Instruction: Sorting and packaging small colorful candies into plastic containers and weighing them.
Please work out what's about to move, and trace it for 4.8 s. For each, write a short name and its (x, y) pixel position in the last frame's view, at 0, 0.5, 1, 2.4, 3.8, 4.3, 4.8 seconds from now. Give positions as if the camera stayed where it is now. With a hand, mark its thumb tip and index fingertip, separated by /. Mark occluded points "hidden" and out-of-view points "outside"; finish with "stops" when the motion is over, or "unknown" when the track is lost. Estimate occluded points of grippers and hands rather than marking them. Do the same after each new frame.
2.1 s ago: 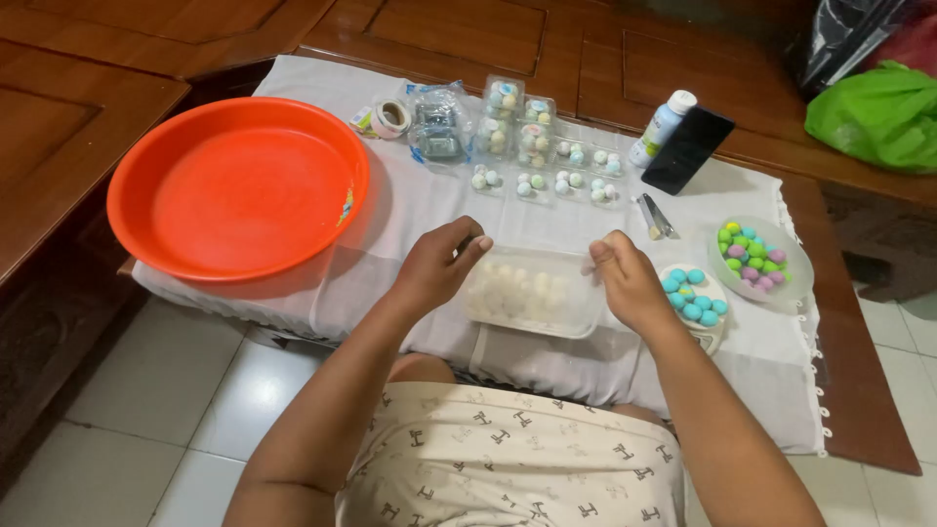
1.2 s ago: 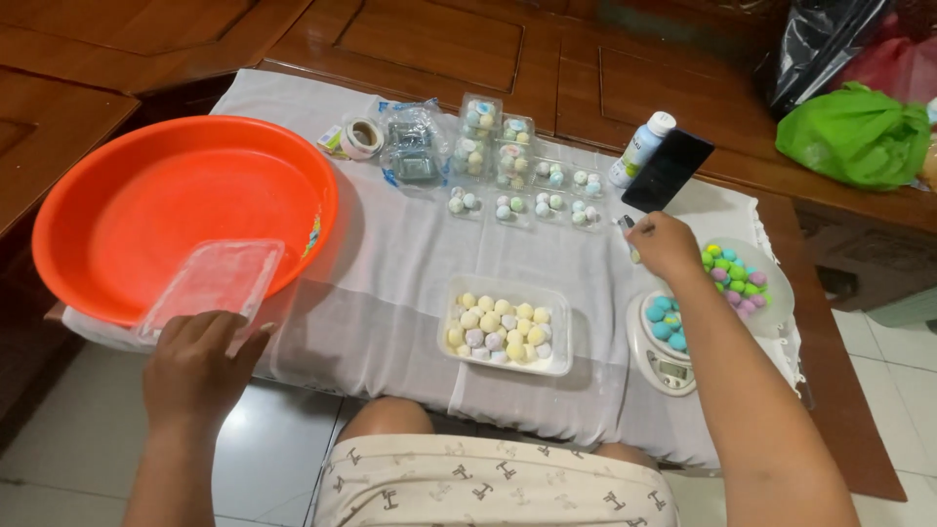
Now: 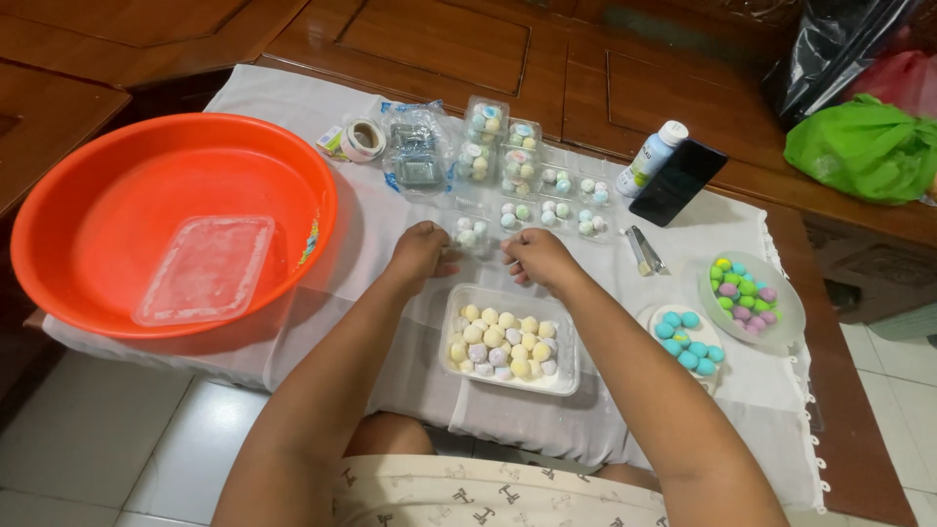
metal stapler: (643, 249) (643, 249) (643, 249) (643, 249) (650, 250) (641, 221) (611, 268)
small clear candy clamshell: (470, 236) (475, 261) (458, 280) (491, 272) (508, 287) (525, 301) (544, 316)
pale yellow candy ball: hidden hidden hidden (506, 284) (503, 274) (526, 292) (546, 307)
left hand: (446, 236)/(450, 240) (446, 235)/(453, 240) (414, 233)/(455, 236) (442, 220)/(486, 230) (517, 287)/(500, 274) (545, 307)/(525, 260) (563, 323)/(556, 276)
right hand: (504, 246)/(506, 251) (504, 257)/(507, 256) (537, 273)/(540, 262) (507, 295)/(519, 283) (641, 242)/(652, 229) (625, 219)/(677, 177) (623, 246)/(655, 225)

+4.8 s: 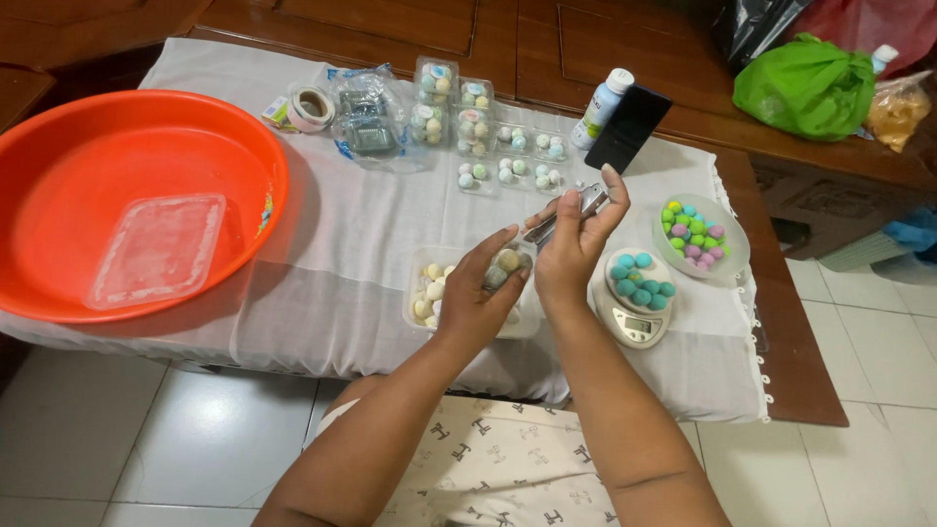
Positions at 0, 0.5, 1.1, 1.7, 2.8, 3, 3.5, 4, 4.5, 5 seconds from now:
metal stapler: (565, 215) (564, 226) (575, 225) (539, 234) (563, 230) (564, 230) (565, 225) (571, 229) (569, 229) (546, 248)
small clear candy clamshell: (505, 268) (528, 262) (514, 265) (513, 272) (520, 257) (527, 262) (510, 254) (348, 192) (357, 193) (357, 193)
pale yellow candy ball: (508, 261) (515, 260) (524, 259) hidden hidden hidden hidden (352, 194) (362, 200) (362, 200)
left hand: (525, 275)/(515, 229) (527, 272)/(537, 234) (520, 283)/(514, 245) (522, 285)/(516, 254) (531, 271)/(524, 224) (528, 270)/(533, 230) (525, 267)/(511, 215) (335, 178)/(306, 180) (451, 157)/(438, 131) (461, 133)/(469, 115)
right hand: (576, 195)/(605, 173) (608, 196)/(594, 191) (629, 193)/(616, 192) (572, 201)/(557, 202) (615, 203)/(605, 199) (621, 201)/(608, 198) (622, 189)/(605, 193) (622, 194)/(614, 197) (609, 193)/(602, 197) (538, 242)/(546, 229)

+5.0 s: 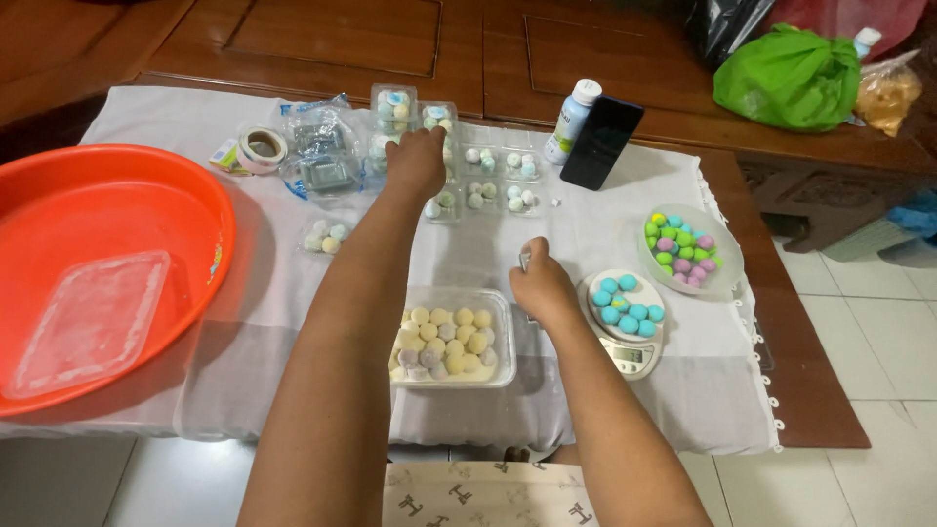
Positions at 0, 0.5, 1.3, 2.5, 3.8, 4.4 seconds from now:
metal stapler: (527, 278) (522, 290) (519, 318) hidden (523, 254) (554, 258)
small clear candy clamshell: (441, 205) (440, 214) (418, 215) (406, 320) (391, 280) (465, 328)
pale yellow candy ball: hidden hidden hidden (451, 308) (389, 262) (470, 310)
left hand: (431, 160)/(438, 141) (424, 173)/(425, 169) (398, 191)/(398, 189) (380, 277)/(398, 274) (412, 276)/(391, 256) (489, 324)/(462, 268)
right hand: (518, 272)/(526, 257) (513, 291)/(524, 272) (507, 281)/(528, 265) (460, 324)/(462, 299) (534, 250)/(528, 212) (574, 232)/(597, 208)

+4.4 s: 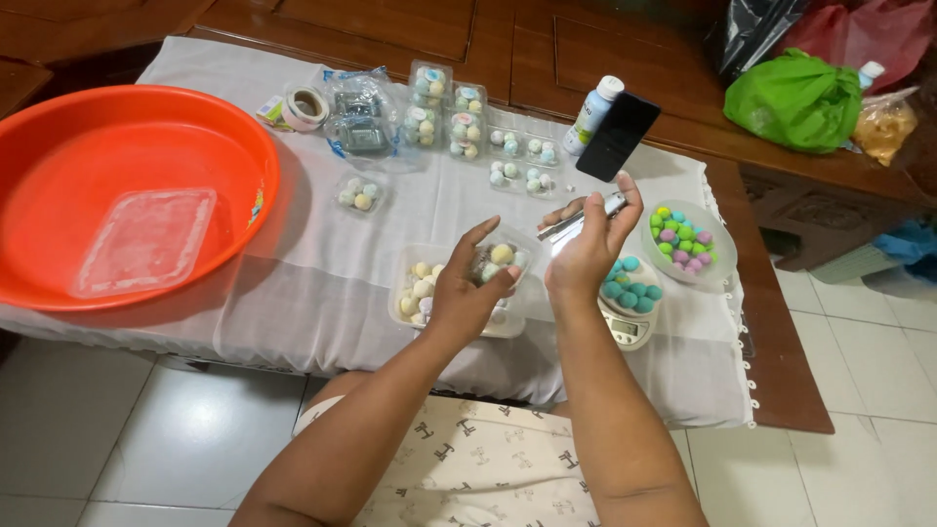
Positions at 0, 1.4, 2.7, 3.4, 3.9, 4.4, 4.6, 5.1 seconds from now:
metal stapler: (580, 218) (544, 236) (566, 229) (569, 229) (554, 266) (545, 291) stops
small clear candy clamshell: (501, 263) (508, 265) (520, 257) (531, 270) (395, 185) (349, 177) (352, 183) (358, 182)
pale yellow candy ball: (501, 255) (520, 260) hidden hidden (394, 174) (352, 171) hidden hidden
left hand: (517, 268)/(497, 217) (516, 284)/(505, 246) (530, 269)/(530, 227) (535, 271)/(550, 239) (394, 177)/(381, 165) (343, 157)/(338, 156) (358, 167)/(356, 162) (380, 177)/(397, 169)
right hand: (600, 196)/(622, 177) (593, 202)/(584, 197) (623, 201)/(612, 199) (629, 188)/(609, 194) (549, 232)/(561, 224) (534, 234)/(557, 211) (523, 232)/(543, 207) (517, 230)/(534, 202)

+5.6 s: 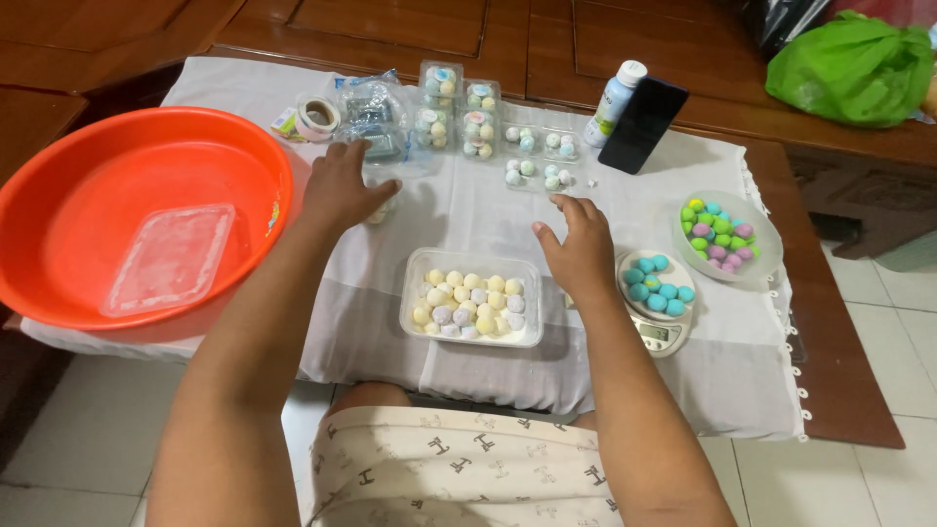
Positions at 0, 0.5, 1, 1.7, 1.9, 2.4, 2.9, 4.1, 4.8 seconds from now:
small clear candy clamshell: (382, 193) (385, 193) (373, 205) (362, 208) stops
small clear candy clamshell: (520, 138) (520, 138) (520, 138) (520, 138) (520, 138) (517, 203) (516, 205) (511, 202) (455, 236)
small clear candy clamshell: (518, 171) (518, 171) (518, 171) (518, 171) (525, 176) (516, 239) (513, 243) (519, 239) (505, 240)
left hand: (394, 187)/(366, 149) (403, 221)/(371, 168) (395, 220)/(347, 170) (493, 191)/(493, 198) (495, 194)/(495, 202) (478, 233)/(473, 242) (496, 184)/(488, 185) (494, 182)/(498, 186) (428, 203)/(450, 199)
right hand: (537, 227)/(552, 200) (538, 231)/(553, 206) (538, 225)/(552, 201) (563, 218)/(575, 204) (561, 218)/(573, 204) (559, 217)/(568, 208) (552, 244)/(556, 232) (551, 215)/(545, 222) (514, 227)/(518, 229)

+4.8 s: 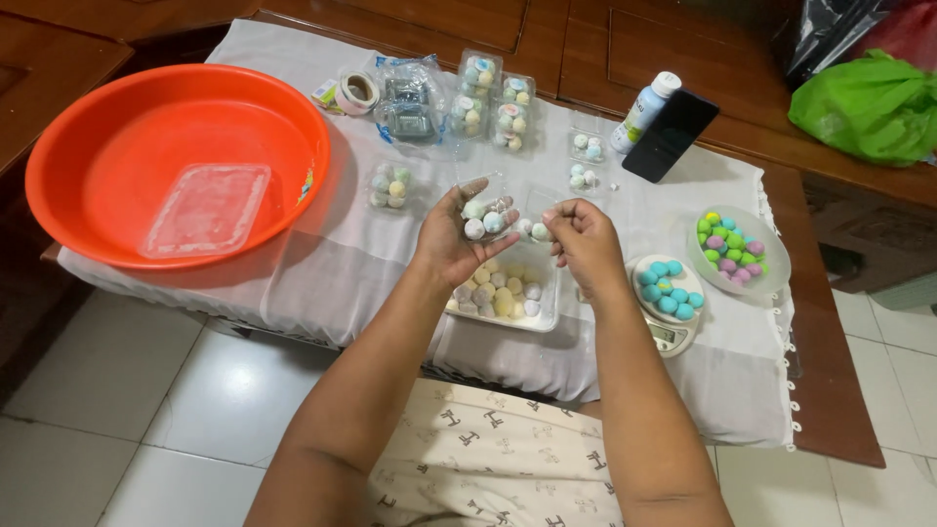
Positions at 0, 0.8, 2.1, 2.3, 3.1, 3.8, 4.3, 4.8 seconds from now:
metal stapler: (581, 294) (581, 294) hidden hidden (590, 270) (603, 236) (602, 234) (618, 235)
small clear candy clamshell: (485, 218) (479, 227) (498, 245) (511, 252) (486, 222) (515, 229) (520, 236) (536, 238)
pale yellow candy ball: hidden hidden (540, 231) (524, 241) (490, 211) (500, 226) (507, 241) hidden
left hand: (463, 182)/(484, 181) (444, 179)/(480, 195) (470, 195)/(506, 217) (484, 201)/(520, 226) (476, 206)/(474, 192) (522, 228)/(508, 211) (515, 221)/(508, 207) (548, 233)/(520, 192)
right hand: (546, 215)/(549, 217) (532, 292)/(528, 283) (541, 246)/(553, 228) (527, 254)/(533, 235) (589, 269)/(601, 241) (619, 211)/(606, 207) (618, 214)/(613, 217) (645, 203)/(632, 210)

